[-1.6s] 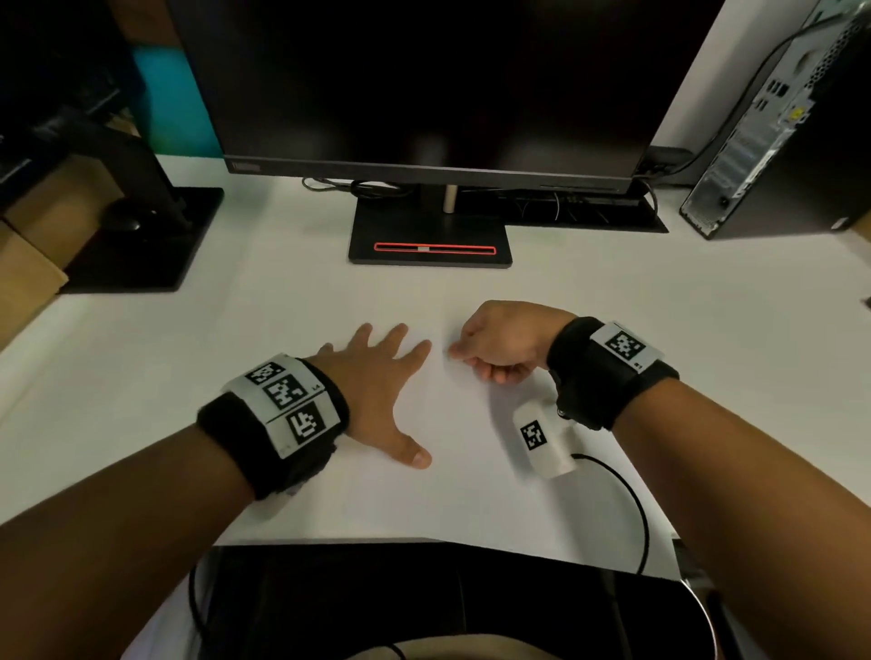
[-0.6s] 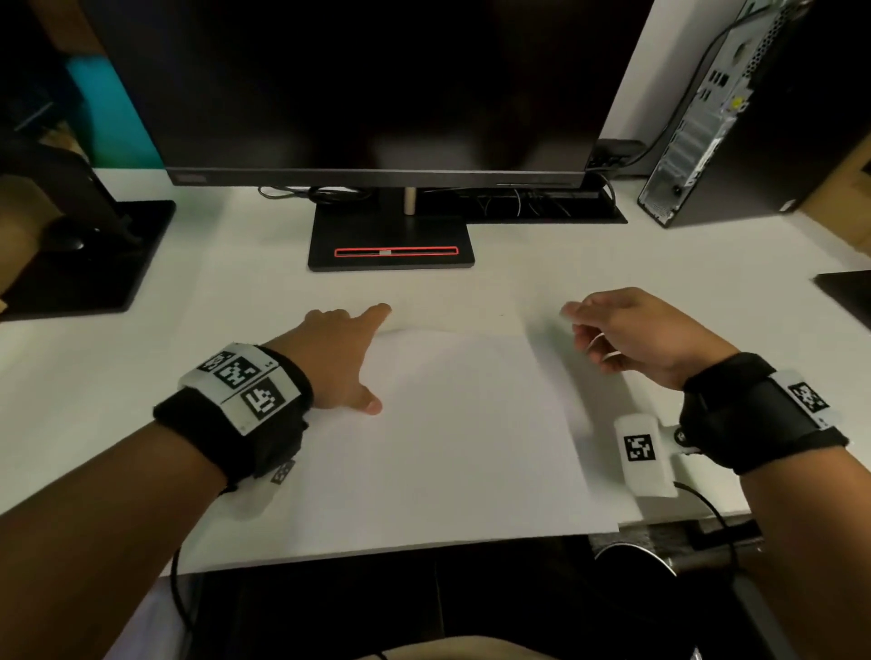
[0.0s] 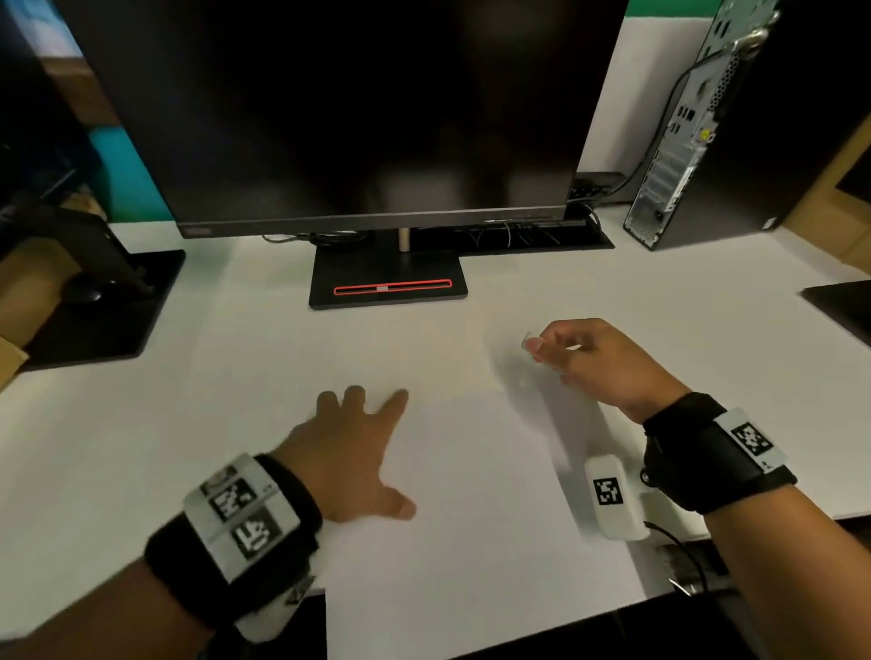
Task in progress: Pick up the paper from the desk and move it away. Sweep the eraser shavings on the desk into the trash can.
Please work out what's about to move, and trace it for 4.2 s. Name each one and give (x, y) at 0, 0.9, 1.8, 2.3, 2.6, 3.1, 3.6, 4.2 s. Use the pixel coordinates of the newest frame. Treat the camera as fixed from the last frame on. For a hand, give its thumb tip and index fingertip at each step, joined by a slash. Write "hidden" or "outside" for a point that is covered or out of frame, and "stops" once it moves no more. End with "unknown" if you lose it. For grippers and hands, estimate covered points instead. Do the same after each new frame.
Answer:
white paper sheet: (470, 524) (482, 293) (241, 346) (119, 433) (175, 389) stops
small white eraser: (528, 342) (610, 215) (310, 332) (153, 419) (165, 409) stops
left hand: (421, 501)/(403, 385) (388, 278)/(398, 230) (107, 326)/(103, 319) outside (139, 435)/(87, 381) unknown
right hand: (525, 337)/(549, 368) (606, 207)/(592, 227) (299, 330)/(332, 348) (148, 419)/(173, 428) (182, 383)/(206, 388) unknown

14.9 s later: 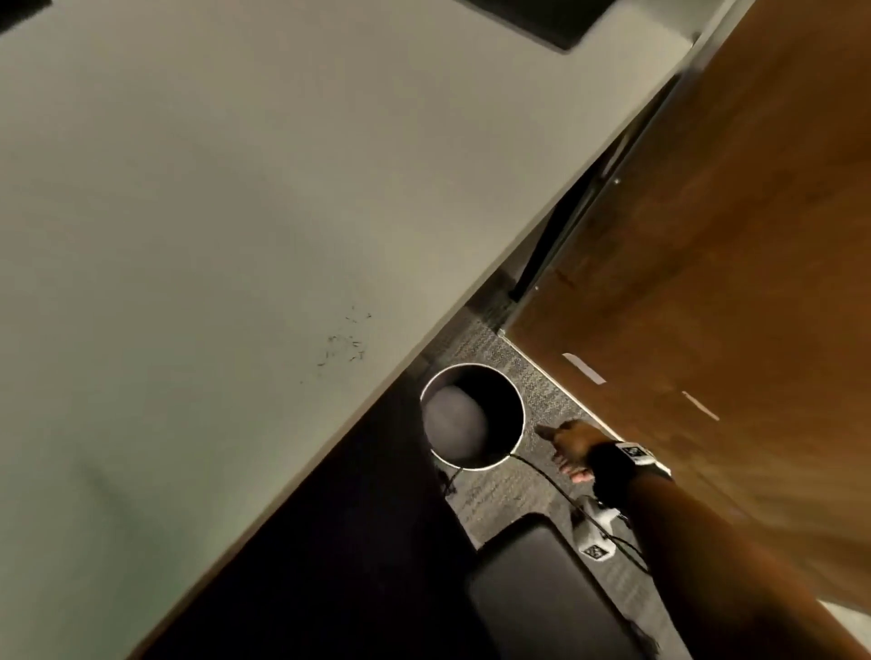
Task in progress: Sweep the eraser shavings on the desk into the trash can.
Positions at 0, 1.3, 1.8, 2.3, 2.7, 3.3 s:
round trash can with silver rim: (471, 416) hidden (502, 398) (499, 400) (524, 384) (474, 396)
dark eraser shavings: (343, 343) (343, 343) (366, 342) hidden hidden hidden

